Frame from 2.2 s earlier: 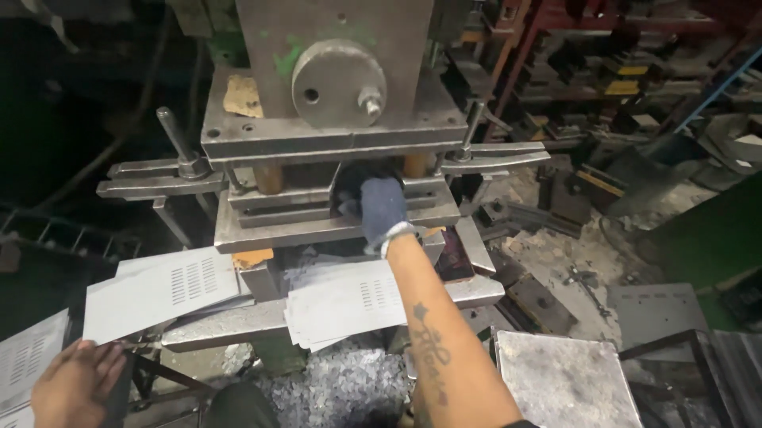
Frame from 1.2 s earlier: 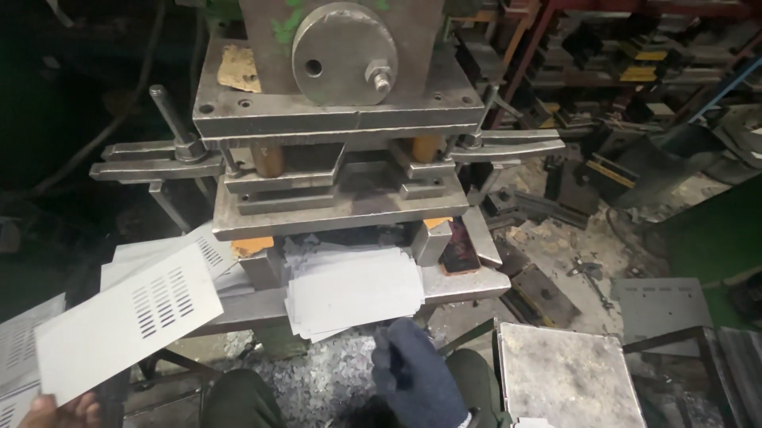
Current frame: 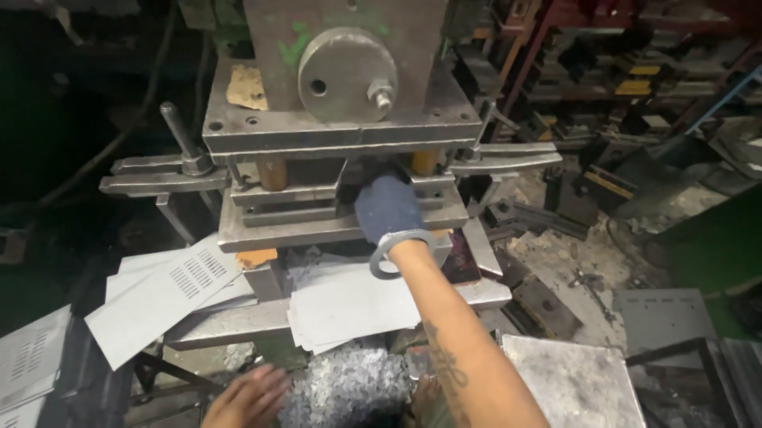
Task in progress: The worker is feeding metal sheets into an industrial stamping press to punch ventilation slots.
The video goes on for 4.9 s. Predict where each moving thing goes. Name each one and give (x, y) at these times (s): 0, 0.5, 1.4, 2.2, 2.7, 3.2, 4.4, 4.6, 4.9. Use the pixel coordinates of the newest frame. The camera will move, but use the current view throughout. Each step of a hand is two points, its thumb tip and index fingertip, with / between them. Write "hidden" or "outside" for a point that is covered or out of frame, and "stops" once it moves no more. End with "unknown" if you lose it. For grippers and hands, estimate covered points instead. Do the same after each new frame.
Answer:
slotted metal sheet: (163, 301) (163, 301) (134, 322) (242, 293) hidden hidden hidden (376, 167) (369, 220)
slotted metal sheet: hidden hidden (163, 305) (163, 305) (163, 305) (163, 305) (149, 324) (115, 348) (110, 348)
left hand: (254, 375)/(269, 366) (112, 366)/(136, 377) (91, 374)/(88, 368) (148, 344)/(163, 343) (273, 267)/(294, 267) (184, 393)/(212, 381) (106, 379)/(106, 365) (72, 396)/(69, 374) unknown
right hand: (361, 187)/(368, 194) (360, 192)/(368, 201) (365, 197)/(370, 193) (375, 336)/(369, 345) (354, 192)/(357, 196) (365, 191)/(371, 197) (375, 194)/(366, 194) (382, 220)/(365, 220) (365, 191)/(363, 190)

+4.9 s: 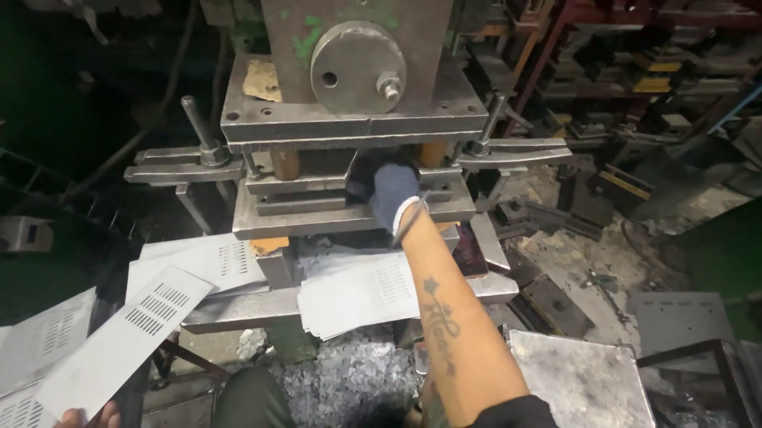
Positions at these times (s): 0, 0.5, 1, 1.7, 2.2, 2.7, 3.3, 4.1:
slotted metal sheet: (380, 213) (366, 297) (362, 307) stops
slotted metal sheet: (125, 334) (118, 333) (354, 229) hidden hidden hidden hidden (384, 264)
slotted metal sheet: (196, 264) (196, 264) (196, 264) (196, 264) (212, 279) (208, 285) (207, 293) (214, 315)
right hand: (376, 189)/(374, 188) (403, 312)/(386, 314) (361, 284)/(350, 284) (378, 183)/(380, 192) (376, 186)/(382, 195) (375, 181)/(380, 186) (374, 170)/(379, 180) (407, 294)/(392, 295)

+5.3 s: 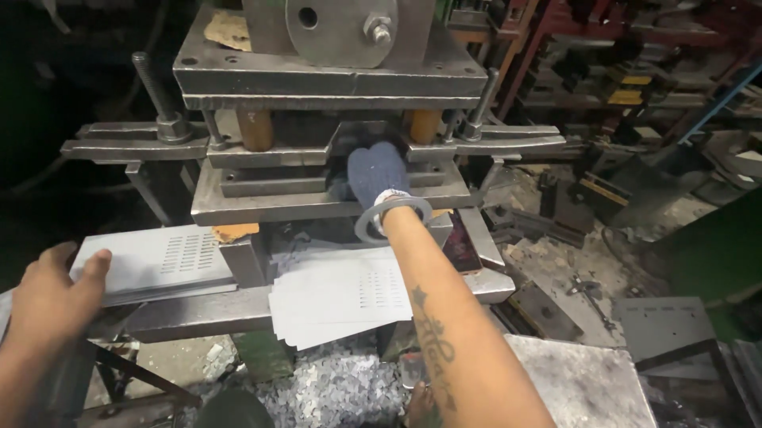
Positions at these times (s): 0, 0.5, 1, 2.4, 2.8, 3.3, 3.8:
slotted metal sheet: hidden hidden hidden (342, 279) (326, 298) stops
slotted metal sheet: (155, 260) (155, 260) (155, 260) (87, 294) (279, 238) hidden hidden
left hand: (102, 253)/(72, 252) (141, 269)/(89, 257) (140, 271)/(85, 259) (19, 344)/(38, 342) (164, 273)/(192, 274) (260, 226)/(288, 229) (50, 274)/(32, 271)
right hand: (360, 164)/(363, 167) (351, 170)/(354, 173) (350, 166)/(353, 171) (370, 301)/(356, 304) (346, 307)/(333, 307) (342, 164)/(346, 168) (346, 166)/(351, 171)

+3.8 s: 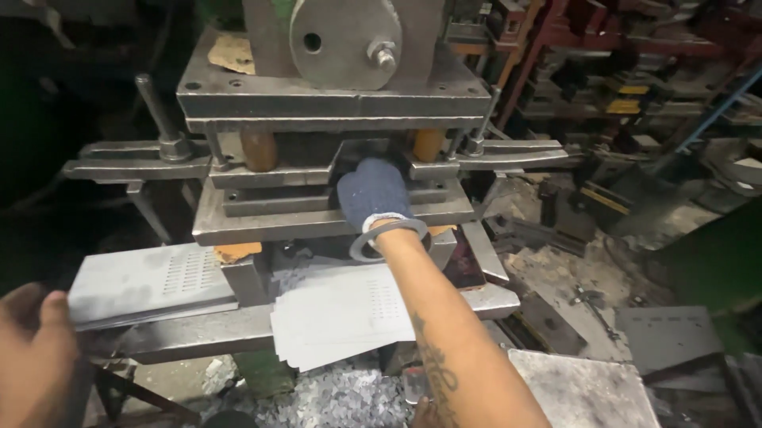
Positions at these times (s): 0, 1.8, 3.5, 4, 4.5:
slotted metal sheet: hidden (357, 297) (343, 309) stops
slotted metal sheet: (151, 282) (186, 304) hidden hidden (340, 297)
left hand: (61, 294)/(42, 291) (88, 348)/(106, 339) unknown
right hand: (356, 181)/(360, 186) (383, 319)/(369, 333) (357, 182)/(362, 192) (360, 186)/(356, 182) (374, 317)/(359, 320)

